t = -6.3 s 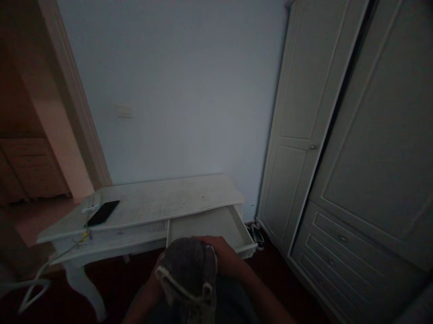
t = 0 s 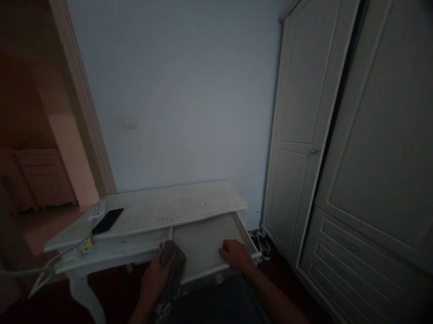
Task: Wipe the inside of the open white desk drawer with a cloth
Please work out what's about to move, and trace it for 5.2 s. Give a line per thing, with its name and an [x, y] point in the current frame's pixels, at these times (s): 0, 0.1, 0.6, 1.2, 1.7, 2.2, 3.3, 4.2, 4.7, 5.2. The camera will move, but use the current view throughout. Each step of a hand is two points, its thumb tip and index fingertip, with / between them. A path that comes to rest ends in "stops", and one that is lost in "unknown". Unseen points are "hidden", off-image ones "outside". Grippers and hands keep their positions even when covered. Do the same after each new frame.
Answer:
gray and cream patterned cloth: hidden [178, 266] [184, 282] [182, 283] [178, 286] [170, 280] [180, 283] [177, 257] [171, 230] [172, 237]

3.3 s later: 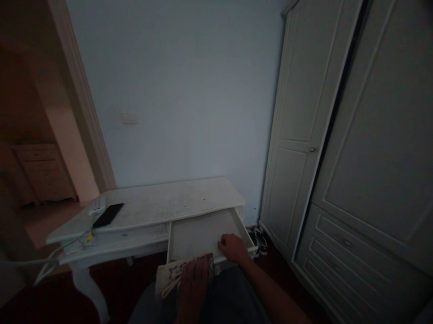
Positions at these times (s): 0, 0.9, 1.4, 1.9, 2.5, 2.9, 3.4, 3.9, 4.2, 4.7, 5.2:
gray and cream patterned cloth: [179, 274] [176, 250] [171, 225] [172, 231] [173, 237] [169, 234] [171, 250] [170, 243] [172, 250] [171, 240] [171, 232]
left hand: [200, 273]/[206, 259] [175, 234]/[172, 232] [164, 217]/[164, 214] unknown

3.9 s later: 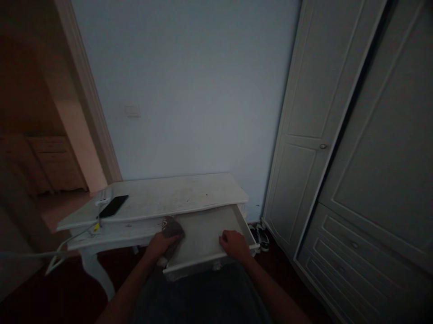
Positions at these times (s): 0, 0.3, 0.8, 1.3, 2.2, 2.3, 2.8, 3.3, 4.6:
gray and cream patterned cloth: [172, 237] [173, 243] [173, 234] [173, 226] [183, 266] [189, 264] [165, 269] [190, 267] [190, 257]
left hand: [176, 237]/[173, 238] [177, 245]/[173, 242] unknown

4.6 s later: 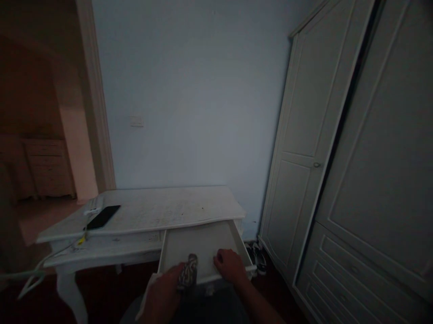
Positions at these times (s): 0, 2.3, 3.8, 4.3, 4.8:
gray and cream patterned cloth: [183, 277] [191, 284] [190, 300] [186, 306] [163, 249]
left hand: [177, 280]/[188, 266] [194, 288]/[199, 274] [187, 300]/[195, 290] [183, 311]/[192, 301] [156, 256]/[162, 239]

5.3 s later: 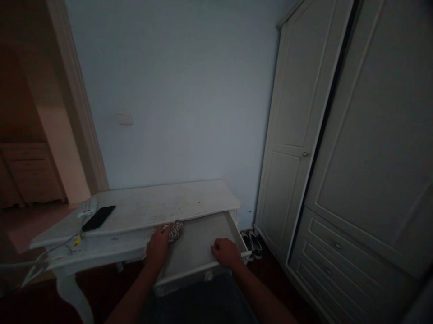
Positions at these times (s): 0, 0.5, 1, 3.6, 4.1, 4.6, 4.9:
gray and cream patterned cloth: [169, 235] [169, 245] [164, 246] hidden [168, 249] [167, 255] [168, 254]
left hand: [162, 239]/[170, 225] [164, 250]/[167, 240] [166, 252]/[168, 243] unknown

